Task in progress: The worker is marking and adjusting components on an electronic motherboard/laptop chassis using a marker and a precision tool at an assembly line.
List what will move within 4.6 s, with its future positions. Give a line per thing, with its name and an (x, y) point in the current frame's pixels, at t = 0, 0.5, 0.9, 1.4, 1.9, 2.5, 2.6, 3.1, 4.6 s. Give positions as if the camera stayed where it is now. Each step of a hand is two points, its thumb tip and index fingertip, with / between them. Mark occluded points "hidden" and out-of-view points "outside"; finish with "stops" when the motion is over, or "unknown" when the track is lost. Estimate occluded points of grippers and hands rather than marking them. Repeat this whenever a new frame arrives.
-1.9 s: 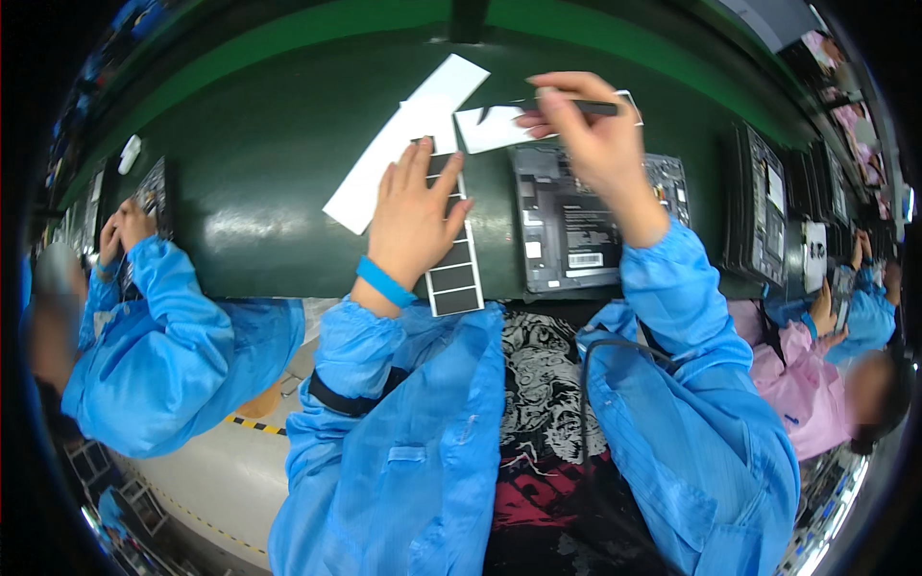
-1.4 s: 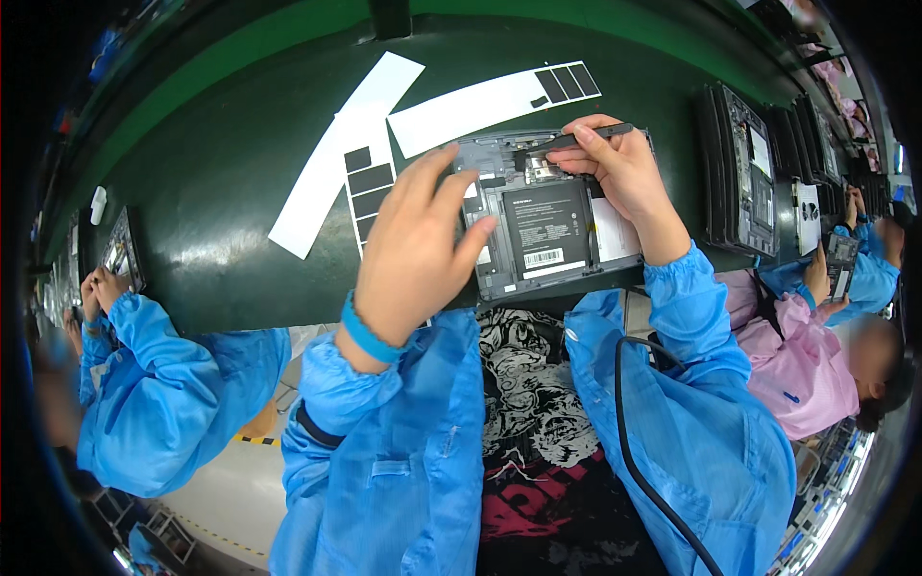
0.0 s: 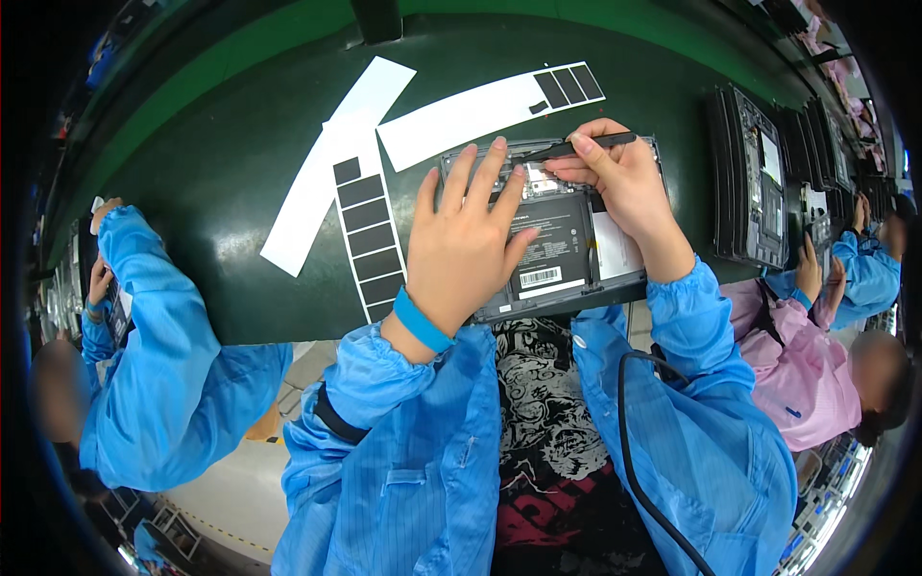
black tweezers: (579, 147) (644, 132) (399, 122) (397, 127) (635, 105) (675, 150) (668, 154) (660, 162) (598, 81)
small black sticker: hidden hidden (363, 161) (356, 161) (552, 105) (622, 152) (614, 156) (608, 165) hidden
left hand: (526, 232)/(521, 175) (441, 224)/(430, 168) (393, 221)/(372, 174) (400, 220)/(385, 169) (382, 226)/(364, 175) (631, 241)/(632, 195) (632, 257)/(639, 213) unknown
right hand: (577, 135)/(570, 136) (630, 109)/(597, 110) (385, 116)/(393, 127) (378, 129)/(377, 123) (630, 91)/(610, 89) (676, 137)/(678, 130) (674, 141)/(673, 135) (666, 149)/(669, 149) (582, 73)/(581, 80)

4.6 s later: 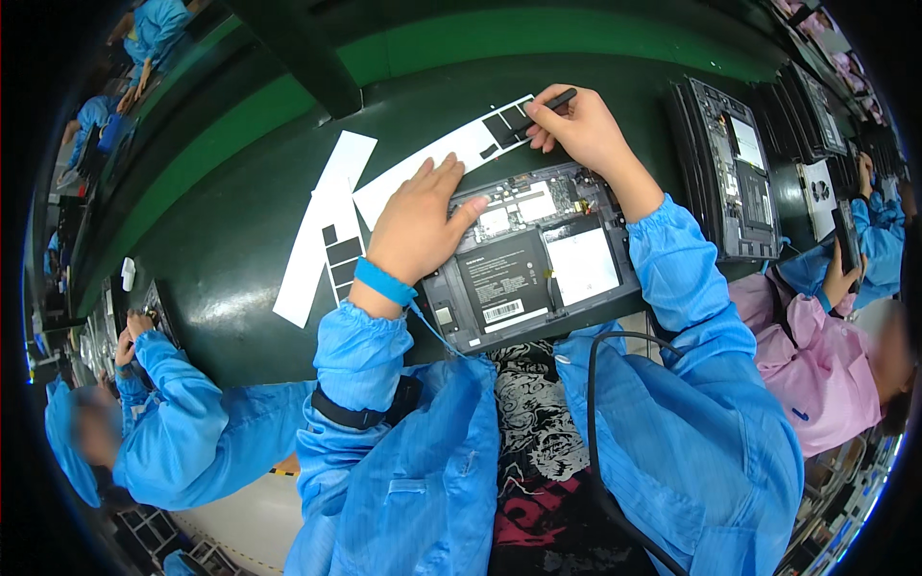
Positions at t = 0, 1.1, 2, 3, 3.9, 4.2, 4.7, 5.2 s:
black tweezers: (545, 111) (539, 114) (590, 167) (580, 188) (577, 187) (596, 174) (630, 166) (653, 209)
open laptop chassis with battery: (526, 255) (526, 255) (526, 255) (526, 255) (526, 255) (526, 255) (526, 255) (531, 233)
small black sticker: (488, 151) (488, 151) (515, 178) (522, 187) (523, 187) hidden hidden hidden
left hand: (481, 200)/(456, 165) (475, 187)/(457, 162) (502, 173)/(491, 192) (510, 187)/(494, 197) (515, 190)/(486, 199) (515, 188)/(478, 195) (529, 173)/(492, 169) (485, 286)/(413, 249)
right hand: (526, 107)/(529, 113) (526, 107)/(527, 115) (604, 153)/(587, 147) (573, 182)/(563, 178) (571, 181)/(562, 177) (592, 163)/(581, 162) (623, 153)/(611, 147) (642, 206)/(640, 188)

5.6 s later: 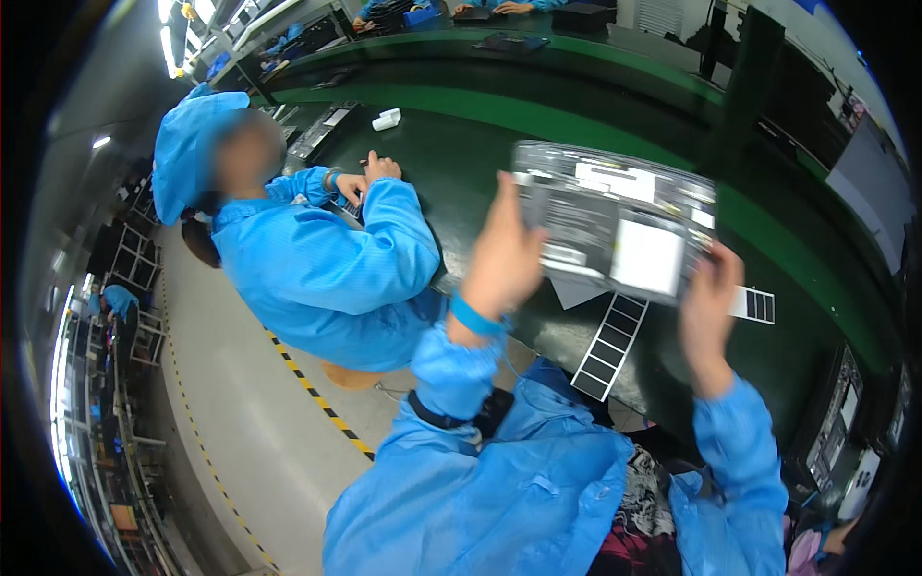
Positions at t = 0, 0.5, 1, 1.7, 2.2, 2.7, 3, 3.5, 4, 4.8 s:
black tweezers: hidden hidden hidden hidden hidden (839, 488) (840, 500) (788, 432) (768, 455) (768, 425)
open laptop chassis with battery: (611, 220) (530, 190) (592, 207) hidden hidden hidden hidden hidden hidden hidden
open laptop chassis with battery: (836, 429) (836, 429) (836, 429) (821, 447) (819, 456) (841, 429) (857, 418) (731, 384) (731, 382) (740, 388)
white strip with many black stickers: (617, 328) (617, 328) (617, 328) (617, 328) (617, 328) (617, 328) (617, 328) (617, 328) (608, 401) (610, 315)
left hand: (542, 230)/(503, 175) (492, 153)/(481, 133) (805, 463)/(817, 418) (796, 428)/(814, 404) (808, 452)/(819, 417) (813, 444)/(815, 402) (834, 401)/(837, 360) (716, 332)/(717, 291) (604, 403)/(591, 391) (611, 320)/(648, 304)
right hand: (706, 264)/(707, 247) (639, 193)/(645, 183) (838, 471)/(841, 469) (829, 482)/(834, 477) (828, 476)/(833, 473) (846, 471)/(847, 470) (852, 478)/(853, 480) (784, 419)/(793, 419) (764, 442)/(774, 444) (766, 409)/(768, 403)

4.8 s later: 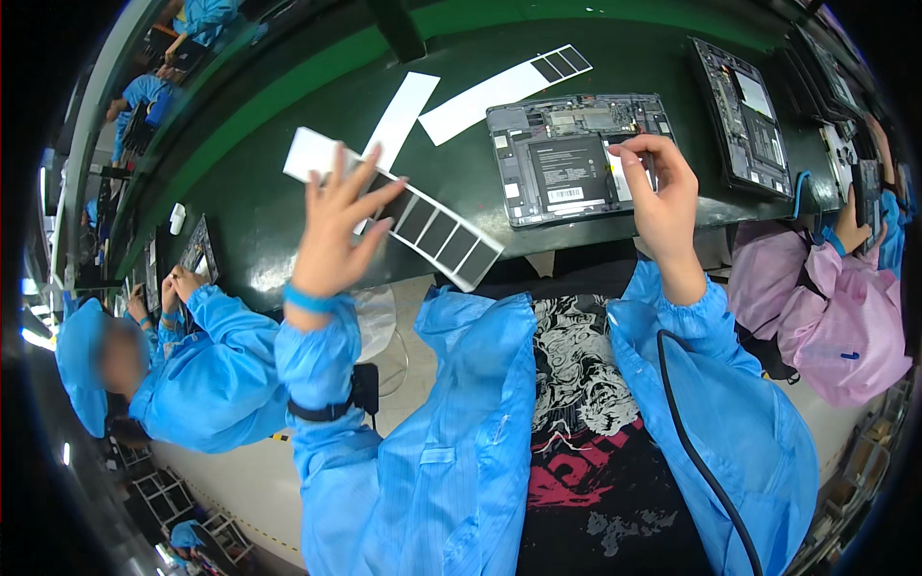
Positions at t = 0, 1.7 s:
black tweezers: (647, 166) (442, 129)
white strip with many black stickers: (396, 209) (442, 208)
left hand: (379, 220)/(393, 178) (445, 207)/(418, 165)
right hand: (626, 152)/(624, 145) (427, 130)/(425, 128)

